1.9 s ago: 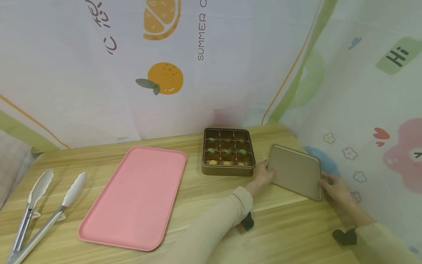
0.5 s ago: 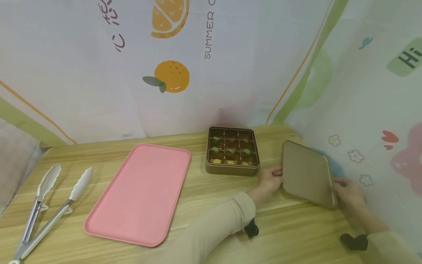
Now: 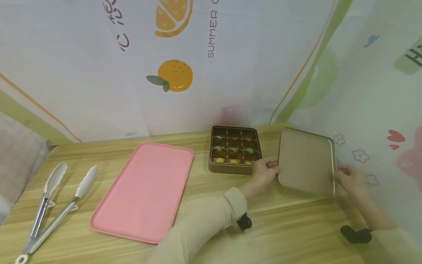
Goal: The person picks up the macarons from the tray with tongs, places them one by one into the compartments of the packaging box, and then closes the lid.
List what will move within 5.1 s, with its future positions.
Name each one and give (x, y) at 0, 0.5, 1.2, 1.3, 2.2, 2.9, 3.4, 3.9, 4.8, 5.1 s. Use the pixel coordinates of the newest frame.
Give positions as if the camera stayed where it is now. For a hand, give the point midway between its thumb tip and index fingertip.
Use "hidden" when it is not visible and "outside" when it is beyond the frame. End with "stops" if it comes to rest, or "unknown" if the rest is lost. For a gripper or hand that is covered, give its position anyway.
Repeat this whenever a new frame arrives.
square gold metal lid: (307, 161) (294, 145) (272, 145) (268, 145) (245, 145) (239, 143) (237, 140) stops
left hand: (278, 164) (259, 149) (230, 138) (226, 137) (211, 137) stops
right hand: (333, 169) (317, 154) (294, 149) (290, 148) (269, 146) (262, 143) (259, 141) (258, 144) stops

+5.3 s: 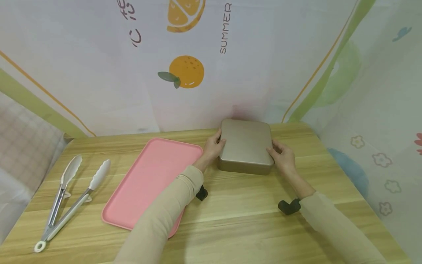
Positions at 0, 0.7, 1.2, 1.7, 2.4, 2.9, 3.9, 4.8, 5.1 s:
left hand: (220, 133) (220, 134) (220, 134) (219, 134) (219, 134) (219, 135) (220, 136) (222, 128) (221, 124)
right hand: (268, 144) (268, 144) (268, 144) (267, 145) (268, 145) (268, 144) (269, 144) (268, 130) (266, 128)

